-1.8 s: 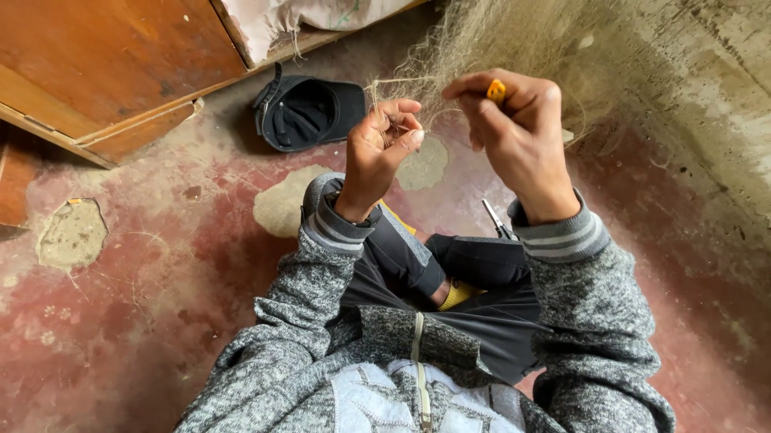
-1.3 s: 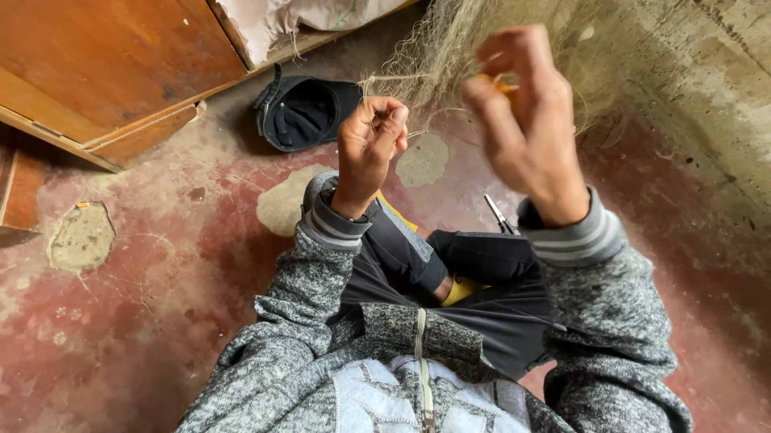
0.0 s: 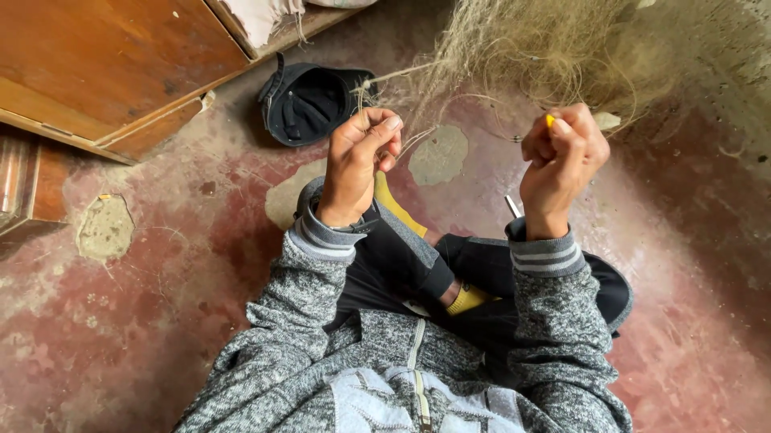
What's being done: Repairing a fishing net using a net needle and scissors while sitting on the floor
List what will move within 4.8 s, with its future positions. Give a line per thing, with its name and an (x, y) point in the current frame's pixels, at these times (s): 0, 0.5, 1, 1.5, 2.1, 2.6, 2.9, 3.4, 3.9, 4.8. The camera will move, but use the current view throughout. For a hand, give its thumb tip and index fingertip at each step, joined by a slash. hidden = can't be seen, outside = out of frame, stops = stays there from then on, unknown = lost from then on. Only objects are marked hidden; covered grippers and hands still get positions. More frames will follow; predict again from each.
yellow-orange net needle: (549, 121) (426, 136) (422, 136) (463, 145) (477, 162) (429, 160) (423, 164) (417, 175) (422, 182) (404, 161)
pale fishing net: (512, 51) (506, 56) (501, 59) (512, 64) (522, 75) (527, 76) (522, 73) (531, 70) (530, 74) (511, 71)
left hand: (395, 120)/(400, 122) (383, 124)/(386, 124) (386, 138)/(389, 136) (388, 136)/(392, 139) (398, 148)/(401, 151) (395, 148)/(398, 153) (389, 149)/(393, 153) (408, 156)/(410, 156) (414, 165)/(420, 163) (395, 146)/(401, 141)
right hand: (558, 126)/(543, 127) (446, 140)/(424, 126) (421, 142)/(415, 124) (426, 150)/(425, 149) (449, 155)/(442, 142) (446, 152)/(452, 167) (439, 155)/(445, 171) (415, 175)/(412, 165) (432, 181)/(422, 170) (397, 171)/(402, 151)

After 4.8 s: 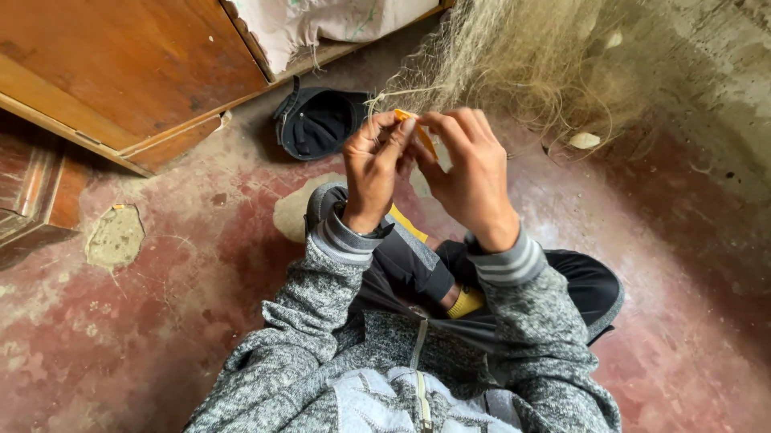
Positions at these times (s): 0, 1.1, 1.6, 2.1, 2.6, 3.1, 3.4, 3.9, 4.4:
yellow-orange net needle: (419, 133) (508, 156) (494, 148) (504, 210) (449, 250) (477, 262) (485, 347) (515, 335) (533, 380)
pale fishing net: (506, 58) (506, 68) (506, 69) (502, 67) (510, 65) (498, 53) (485, 35) (471, 20) (482, 19)
left hand: (412, 122)/(416, 120) (404, 124)/(415, 112) (418, 122)/(421, 118) (419, 124)/(423, 124) (423, 127)/(426, 129) (376, 113)/(395, 118) (368, 111)/(380, 126) (381, 109)/(397, 120) (393, 117)/(415, 124)
right hand: (414, 141)/(420, 120) (485, 156)/(494, 146) (472, 145)/(463, 141) (468, 203)/(460, 200) (429, 240)/(412, 237) (461, 221)/(457, 199) (428, 255)/(420, 229) (473, 244)/(560, 177) (569, 217)/(573, 216)

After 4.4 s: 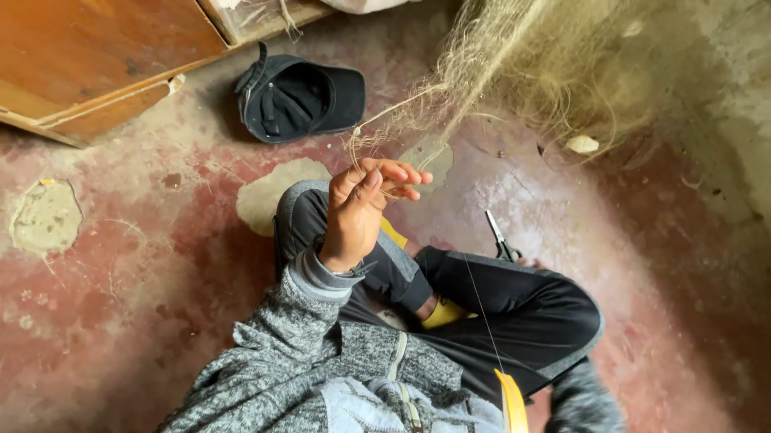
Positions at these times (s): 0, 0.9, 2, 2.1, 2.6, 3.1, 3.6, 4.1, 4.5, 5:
black-handled scissors: (500, 241) (532, 254) (620, 297) (632, 298) (512, 230) (471, 228) (435, 250) (426, 232) (423, 232) (515, 211)
pale fishing net: (500, 60) (524, 76) (517, 86) (515, 87) (494, 95) (509, 118) (479, 131) (478, 128) (475, 123) (496, 99)
left hand: (373, 172)/(401, 179) (383, 190)/(407, 191) (368, 200)/(394, 198) (364, 205)/(389, 208) (362, 203)/(389, 204) (363, 215)/(390, 217) (356, 245)/(383, 237) (361, 239)/(387, 232) (356, 238)/(384, 231) (337, 189)/(373, 181)
right hand: (556, 244)/(559, 240) (564, 297)/(564, 290) (604, 301)/(612, 294) (616, 301)/(629, 287) (517, 264)/(527, 218) (468, 275)/(475, 221) (419, 276)/(433, 242) (415, 257)/(428, 224) (415, 259)/(421, 226) (507, 235)/(514, 207)

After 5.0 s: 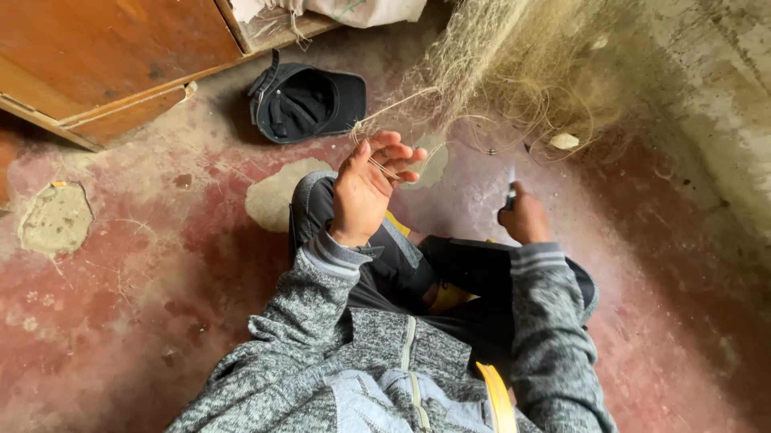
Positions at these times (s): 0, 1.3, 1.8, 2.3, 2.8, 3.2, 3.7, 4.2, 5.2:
black-handled scissors: (511, 192) (436, 229) stops
pale fishing net: (500, 58) (580, 64) (563, 62) (551, 59) (552, 62) (552, 59) (562, 57) (543, 53) (561, 85)
left hand: (365, 144)/(396, 137) (404, 136)/(427, 144) (399, 120)/(429, 118) (402, 111)/(422, 113) (405, 122)/(420, 126) (394, 116)/(408, 117) (403, 117)/(412, 137) (442, 151)/(458, 159) (367, 85)/(373, 79)
right hand: (505, 214)/(509, 189) (578, 191)/(569, 156) (580, 164)/(576, 159) (601, 155)/(596, 151) (597, 162)/(592, 158) (603, 165)/(599, 161) (607, 166)/(601, 161) (535, 163)/(518, 141) (662, 247)/(666, 220)

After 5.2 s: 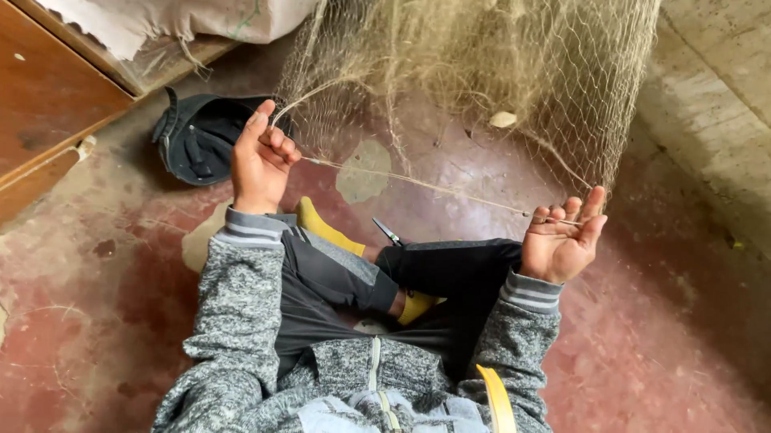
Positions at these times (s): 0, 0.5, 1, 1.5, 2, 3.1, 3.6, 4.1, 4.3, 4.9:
pale fishing net: (470, 78) (482, 83) (486, 83) (486, 87) (487, 83) (449, 73) (447, 70) (454, 65) (439, 64) (453, 70)
left hand: (263, 114)/(271, 105) (277, 116)/(291, 112) (276, 119)/(291, 117) (275, 119)/(291, 116) (274, 121)/(289, 118) (255, 118)/(266, 113) (270, 122)/(283, 114) (406, 173)/(440, 176) (395, 171)/(416, 177) (345, 165)/(367, 162)
right hand: (602, 222)/(600, 194) (604, 225)/(602, 197) (607, 228)/(604, 199) (606, 228)/(604, 199) (605, 229)/(602, 200) (523, 228)/(505, 205) (507, 228)/(485, 206) (462, 224)/(435, 201) (467, 223)/(443, 199) (495, 223)/(476, 198)

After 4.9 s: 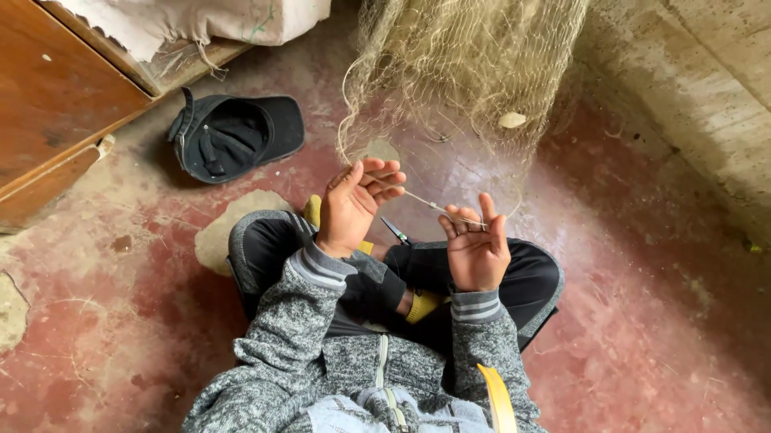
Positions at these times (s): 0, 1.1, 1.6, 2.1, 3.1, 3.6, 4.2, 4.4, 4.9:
black-handled scissors: (398, 233) (398, 233) (398, 233) hidden hidden (398, 239) (427, 230) (425, 231) (390, 211)
pale fishing net: (464, 70) (478, 83) (475, 90) (469, 95) (435, 85) (430, 77) (417, 60) (425, 66) (415, 75)
left hand: (356, 163)/(378, 160) (392, 171)/(387, 180) (388, 180)/(395, 178) (384, 208)/(379, 205) (355, 197)/(343, 200) (347, 177)/(336, 182) (348, 181)/(338, 186) (360, 192)/(349, 195) (353, 203)/(344, 207)
right hand: (505, 222)/(486, 196) (527, 222)/(510, 196) (523, 221)/(504, 196) (508, 219)/(485, 195) (390, 204)/(396, 194) (402, 250)/(408, 249) (432, 260)/(428, 224) (414, 264)/(427, 220) (404, 238)/(399, 206)

